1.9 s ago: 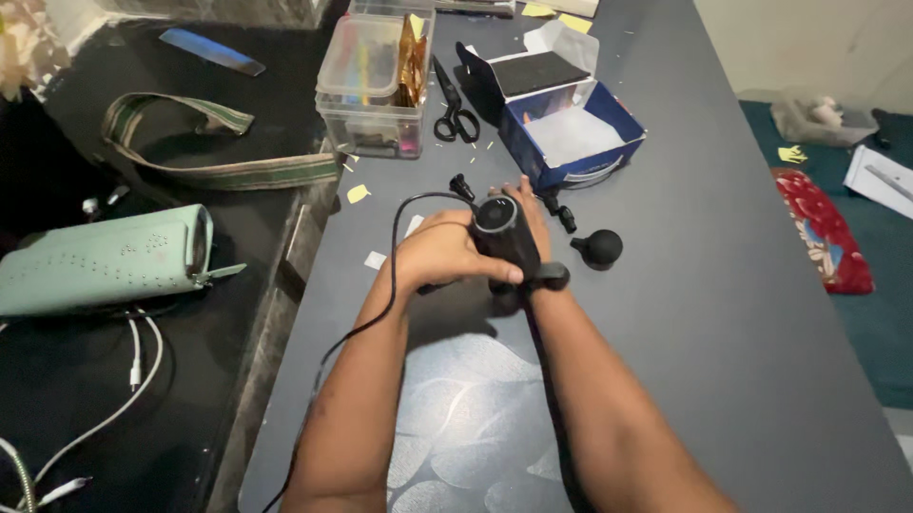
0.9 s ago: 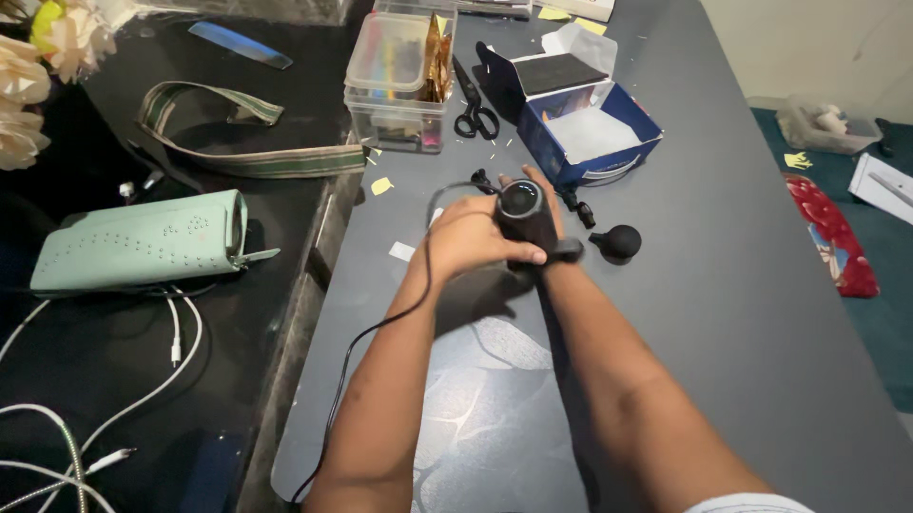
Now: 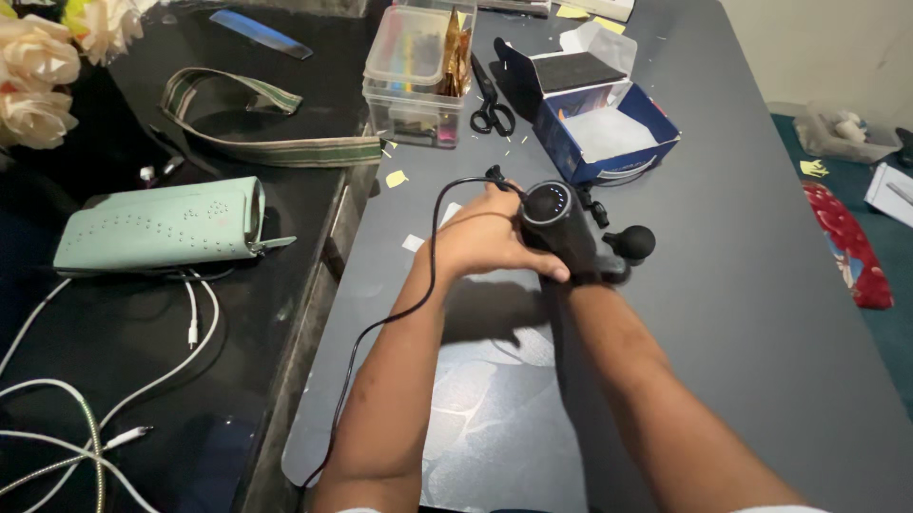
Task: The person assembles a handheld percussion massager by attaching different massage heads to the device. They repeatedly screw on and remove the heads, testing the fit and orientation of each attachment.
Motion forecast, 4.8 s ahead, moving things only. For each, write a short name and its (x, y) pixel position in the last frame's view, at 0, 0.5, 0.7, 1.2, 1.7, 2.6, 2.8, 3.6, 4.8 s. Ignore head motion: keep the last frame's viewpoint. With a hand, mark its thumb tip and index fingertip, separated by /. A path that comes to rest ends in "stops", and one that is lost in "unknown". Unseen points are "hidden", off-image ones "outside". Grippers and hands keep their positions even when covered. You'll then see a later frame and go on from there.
black massage gun: (558, 228) (534, 196) (525, 189) (500, 178) (544, 212) (569, 221) (572, 205) (549, 199) (530, 192)
black forked massage head: (599, 274) (577, 209) (570, 190) (556, 169) (590, 200) (610, 244) (611, 221) hidden (585, 203)
black charging cable: (385, 321) (388, 311) (390, 310) (408, 266) (412, 306) (412, 291) (426, 294) (423, 314) (391, 290)
left hand: (559, 282)/(545, 232) (547, 242)/(527, 196) (543, 225)/(521, 180) (525, 200)/(512, 189) (546, 242)/(539, 189) (583, 267)/(558, 243) (592, 249)/(562, 223) (552, 216)/(539, 167) (548, 230)/(532, 206)
right hand: (517, 222)/(514, 194) (505, 196)/(511, 168) (515, 203)/(530, 178) (616, 164)/(568, 152) (647, 179)/(591, 135) (620, 170)/(567, 149) (607, 165)/(561, 151) (611, 166)/(541, 150) (633, 169)/(570, 131)

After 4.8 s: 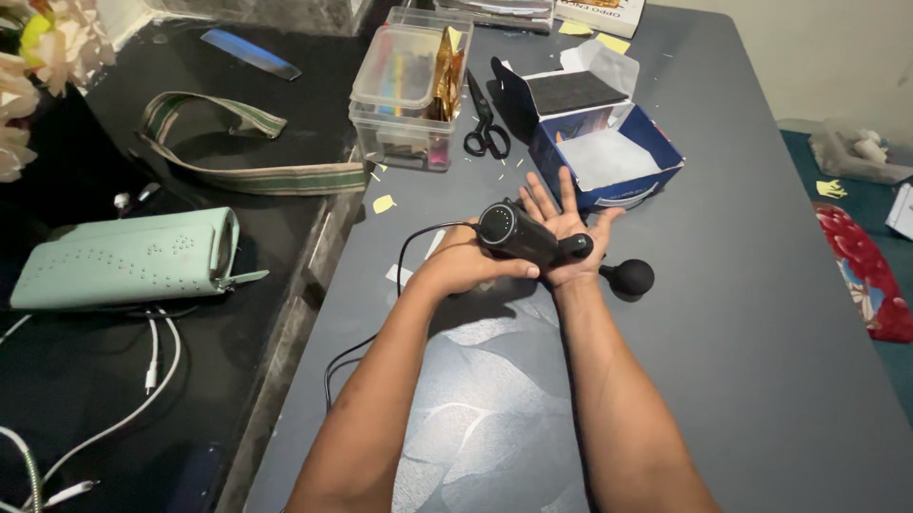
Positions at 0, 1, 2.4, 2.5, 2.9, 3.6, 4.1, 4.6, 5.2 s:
black massage gun: (515, 235) (533, 272) (527, 233) (522, 231) (547, 246) (507, 212) (530, 235) (517, 218) (493, 210)
black forked massage head: (573, 248) (574, 325) (547, 196) (546, 193) (579, 227) (573, 221) (569, 217) (563, 201) (531, 173)
black charging cable: (368, 339) (372, 336) (390, 353) (389, 352) (393, 346) (379, 331) (389, 338) (381, 345) (407, 307)
left hand: (534, 277)/(519, 249) (534, 313)/(526, 293) (522, 278)/(513, 202) (523, 273)/(511, 196) (553, 265)/(542, 217) (513, 240)/(494, 175) (547, 261)/(524, 206) (542, 250)/(509, 195) (518, 229)/(487, 184)
right hand: (627, 206)/(560, 167) (603, 203)/(546, 187) (565, 198)/(531, 189) (553, 203)/(535, 195) (582, 205)/(546, 202) (596, 195)/(519, 194) (616, 204)/(528, 169) (595, 204)/(520, 194) (598, 200)/(517, 186)

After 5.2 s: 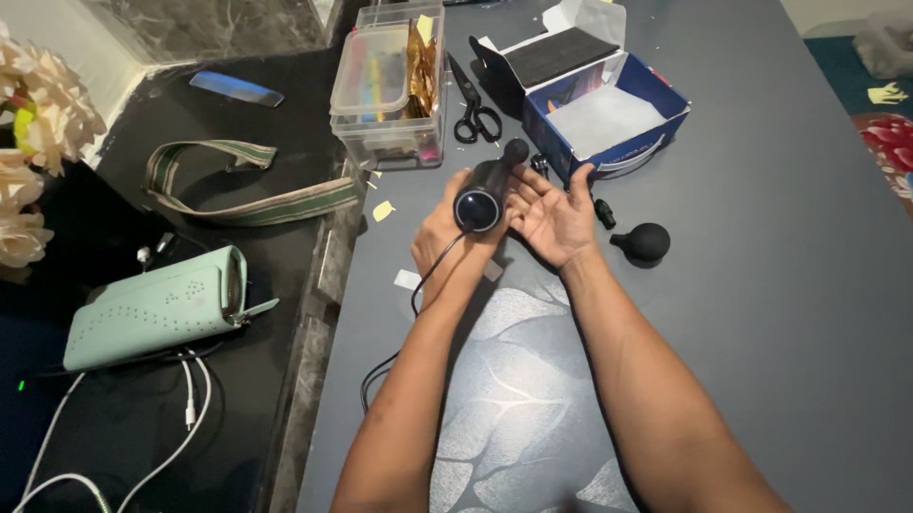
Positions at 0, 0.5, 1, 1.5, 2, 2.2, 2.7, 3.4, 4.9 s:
black massage gun: (482, 198) (509, 208) (478, 197) (451, 221) (426, 215) (402, 211) (421, 211) (426, 215) (459, 227)
black forked massage head: (514, 152) (545, 184) (521, 163) (523, 192) (537, 205) (545, 193) (523, 180) (549, 218) (546, 213)
black charging cable: (415, 311) (427, 315) (410, 308) (378, 270) (365, 271) (356, 274) (363, 264) (362, 274) (388, 282)
left hand: (511, 212)/(472, 172) (540, 228)/(504, 194) (511, 213)/(480, 186) (440, 203)/(470, 218) (404, 204)/(437, 218) (384, 200)/(419, 220) (412, 201)/(438, 219) (424, 203)/(441, 216) (450, 214)/(442, 203)
right hand: (597, 162)/(511, 166) (608, 167)/(520, 161) (562, 172)/(540, 178) (514, 218)/(504, 177) (526, 204)/(528, 203) (544, 181)/(542, 177) (507, 199)/(531, 184) (537, 227)/(565, 224) (548, 214)/(563, 205)

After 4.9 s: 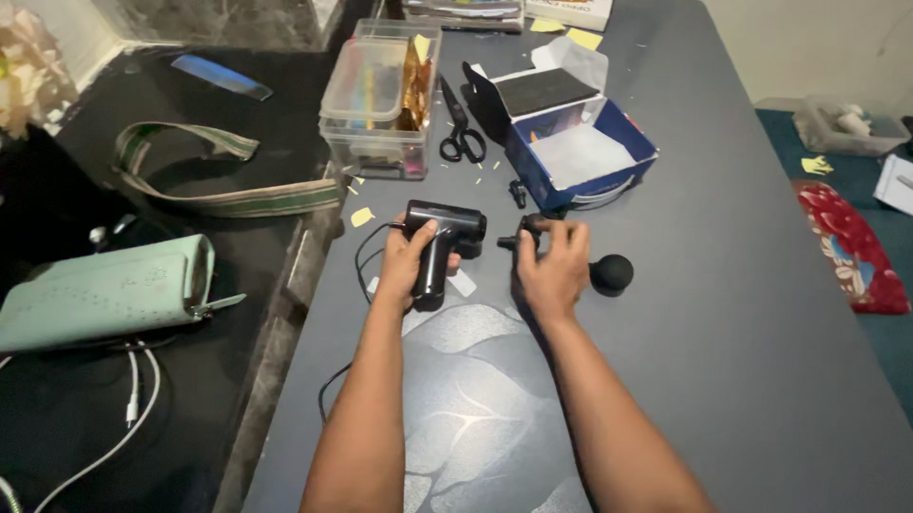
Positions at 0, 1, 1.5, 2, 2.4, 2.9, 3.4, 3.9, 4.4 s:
black ball massage head: (612, 272) (547, 227) (508, 241) (503, 246) (503, 235) (511, 238) (508, 230) (507, 237) (512, 245)
left hand: (433, 225)/(425, 215) (429, 225)/(434, 227) (428, 230)/(439, 235) (433, 234)/(438, 235) (427, 232)/(433, 237) (437, 243)/(421, 201) (434, 237)/(426, 212) (434, 237)/(443, 234) (442, 246)/(439, 228)
right hand: (525, 237)/(540, 230) (535, 231)/(539, 216) (495, 249)/(501, 227) (496, 260)/(502, 224) (507, 256)/(517, 219) (511, 247)/(519, 221) (516, 232)/(531, 239) (495, 257)/(519, 214) (522, 225)/(528, 250)

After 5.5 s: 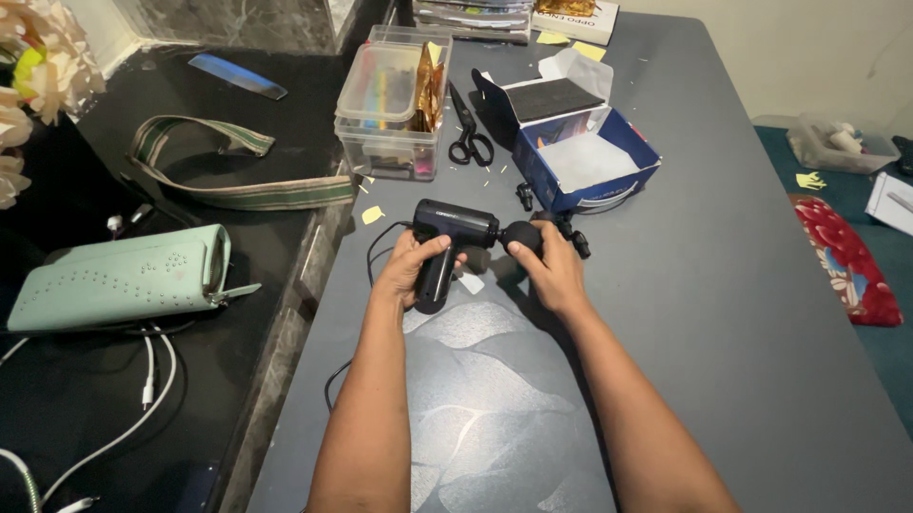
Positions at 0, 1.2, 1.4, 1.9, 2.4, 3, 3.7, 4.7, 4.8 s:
black massage gun: (448, 238) (450, 236) (453, 237) (453, 238) (440, 235) (448, 238) (460, 235) (502, 227) (510, 223)
black ball massage head: (521, 238) (521, 229) (527, 233) (523, 237) (506, 216) (519, 232) (529, 237) (493, 191) (493, 185)
black charging cable: (369, 274) (369, 277) (370, 278) (369, 280) (371, 276) (371, 275) (372, 282) (417, 352) (420, 349)
left hand: (446, 238)/(446, 228) (450, 231)/(452, 228) (458, 240)/(461, 235) (456, 244)/(448, 224) (432, 223)/(454, 231) (448, 240)/(450, 232) (463, 249)/(453, 213) (512, 240)/(485, 193) (519, 246)/(486, 195)
right hand: (512, 244)/(530, 228) (513, 249)/(537, 211) (522, 248)/(541, 223) (533, 224)/(534, 264) (501, 256)/(522, 208) (508, 250)/(527, 211) (538, 217)/(523, 249) (511, 239)/(496, 251) (526, 243)/(501, 240)

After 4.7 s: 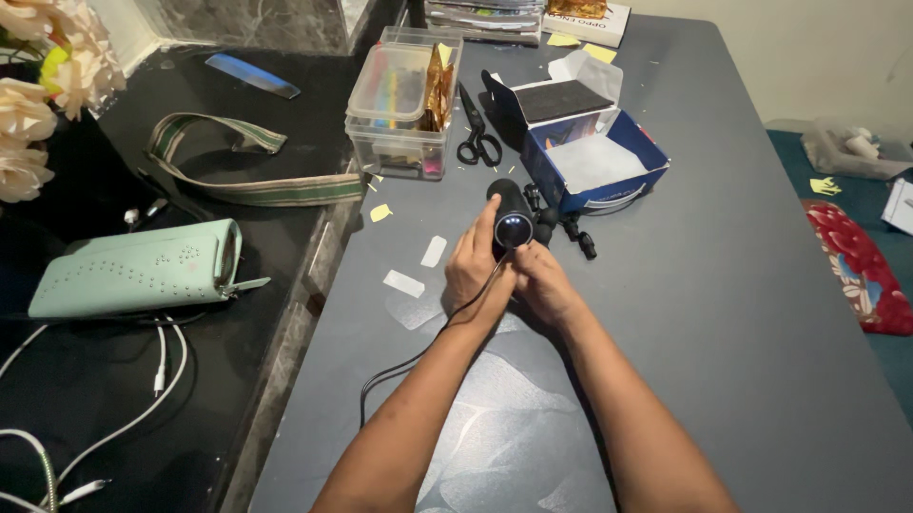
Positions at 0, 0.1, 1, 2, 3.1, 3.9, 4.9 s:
black massage gun: (511, 228) (519, 225) (518, 221) (521, 228) (526, 218) stops
black ball massage head: (502, 192) (503, 186) (501, 198) (504, 204) (524, 193) (522, 192) (527, 197)
black charging cable: (425, 349) (428, 346) (418, 342) (399, 355) (423, 344) stops
left hand: (520, 241)/(495, 194) (528, 246)/(496, 196) (520, 236)/(519, 223) (471, 218)/(469, 217) (520, 248)/(534, 211) (511, 245)/(522, 218) (518, 253)/(521, 227)
right hand: (520, 241)/(504, 252) (534, 244)/(509, 242) (531, 239)/(504, 233) (534, 236)/(509, 243) (535, 234)/(521, 234) (534, 232)/(519, 231) (532, 235)/(527, 230)

